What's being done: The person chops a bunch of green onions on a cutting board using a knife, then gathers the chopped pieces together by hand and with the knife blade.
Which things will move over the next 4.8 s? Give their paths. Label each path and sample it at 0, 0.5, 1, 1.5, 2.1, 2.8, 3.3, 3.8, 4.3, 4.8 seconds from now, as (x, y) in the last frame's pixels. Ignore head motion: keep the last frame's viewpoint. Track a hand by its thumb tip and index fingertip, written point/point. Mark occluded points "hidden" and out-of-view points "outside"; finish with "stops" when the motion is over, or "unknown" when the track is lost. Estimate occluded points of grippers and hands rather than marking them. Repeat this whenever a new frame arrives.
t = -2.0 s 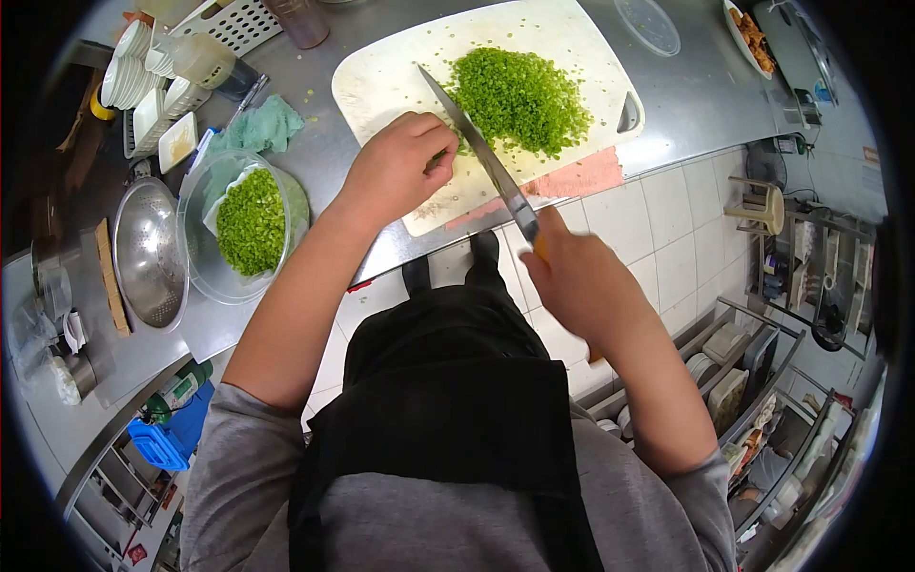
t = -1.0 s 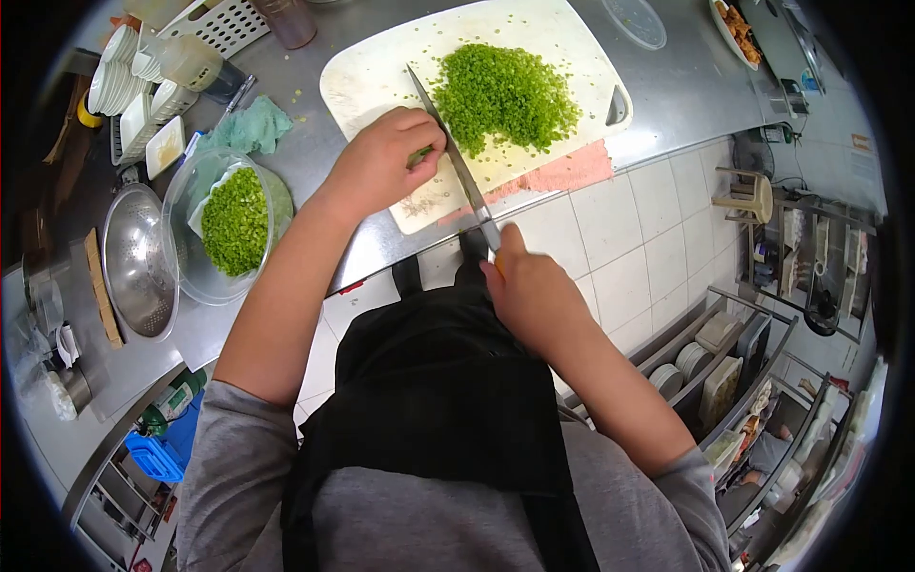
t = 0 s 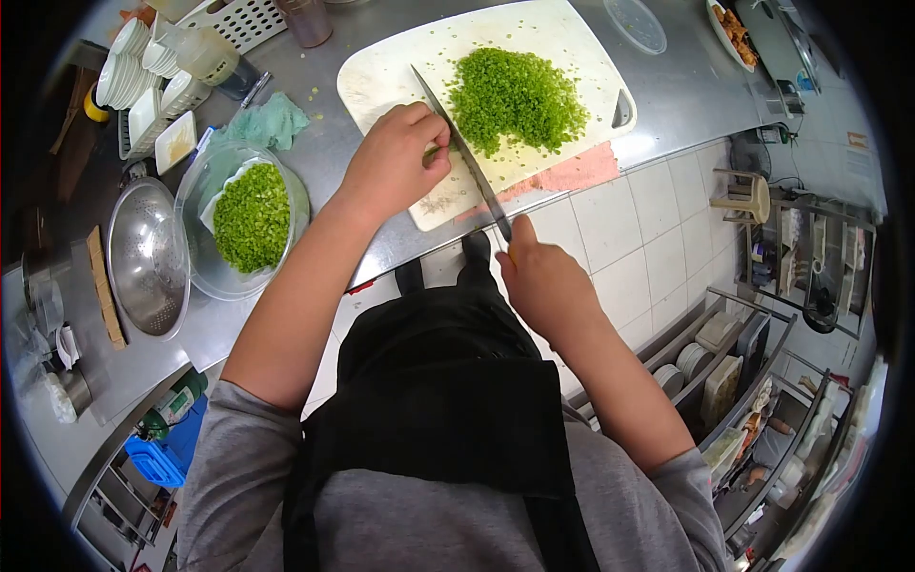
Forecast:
chef's knife with orange handle: (495, 209) (496, 217) (485, 205) (486, 220) (521, 200) (499, 212) (484, 219) (481, 209) (482, 218) (467, 226)
left hand: (439, 150)/(438, 139) (436, 150)/(437, 141) (428, 154)/(430, 145) (427, 155)/(427, 146) (411, 130)/(421, 108) (425, 158)/(417, 137) (419, 157)/(419, 148) (419, 158)/(419, 147) (411, 155)/(410, 146) (410, 156)/(409, 148)
right hand: (504, 257)/(524, 243) (502, 264)/(522, 250) (497, 258)/(517, 245) (492, 269)/(513, 252) (526, 247)/(547, 232) (510, 258)/(531, 241) (495, 269)/(515, 252) (489, 248)/(510, 224) (490, 261)/(512, 239) (475, 280)/(495, 266)

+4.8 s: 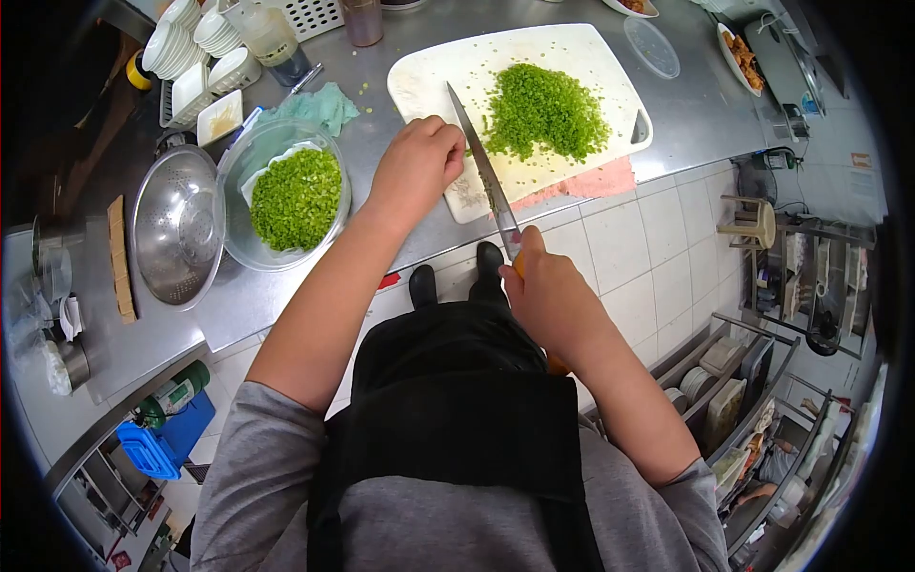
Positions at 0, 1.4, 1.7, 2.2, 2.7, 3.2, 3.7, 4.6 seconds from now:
chef's knife with orange handle: (505, 219) (530, 194) (531, 199) (521, 204) (525, 209) (522, 208) (512, 207) (606, 125)
left hand: (453, 153)/(454, 146) (453, 152)/(453, 139) (464, 153)/(466, 142) (469, 151)/(470, 141) (469, 150)/(469, 139) (466, 146)/(466, 133) (467, 147)/(470, 138) (628, 175)/(637, 114)
right hand: (510, 269)/(528, 258) (530, 233)/(549, 218) (536, 238)/(555, 219) (528, 249)/(546, 238) (532, 244)/(549, 231) (527, 244)/(544, 231) (520, 250)/(538, 238) (656, 166)/(659, 158)

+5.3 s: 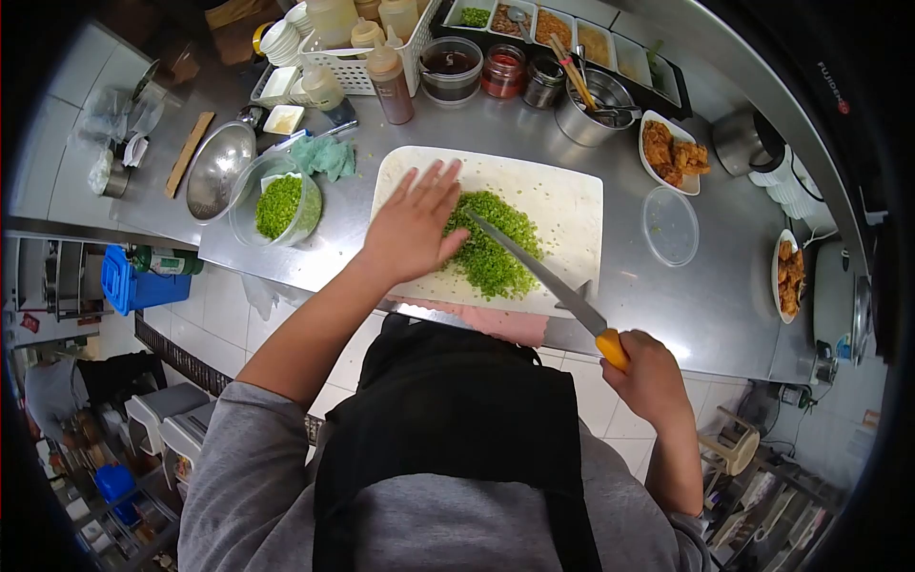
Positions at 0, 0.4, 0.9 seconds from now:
chef's knife with orange handle: (572, 302) (558, 275) (523, 272)
pile of chopped green onions: (492, 243) (484, 244) (453, 237)
left hand: (460, 227)/(458, 182) (428, 211)/(437, 179) (530, 308)/(536, 242)
right hand: (607, 361)/(621, 345) (568, 324)/(558, 336) (545, 314)/(536, 328)

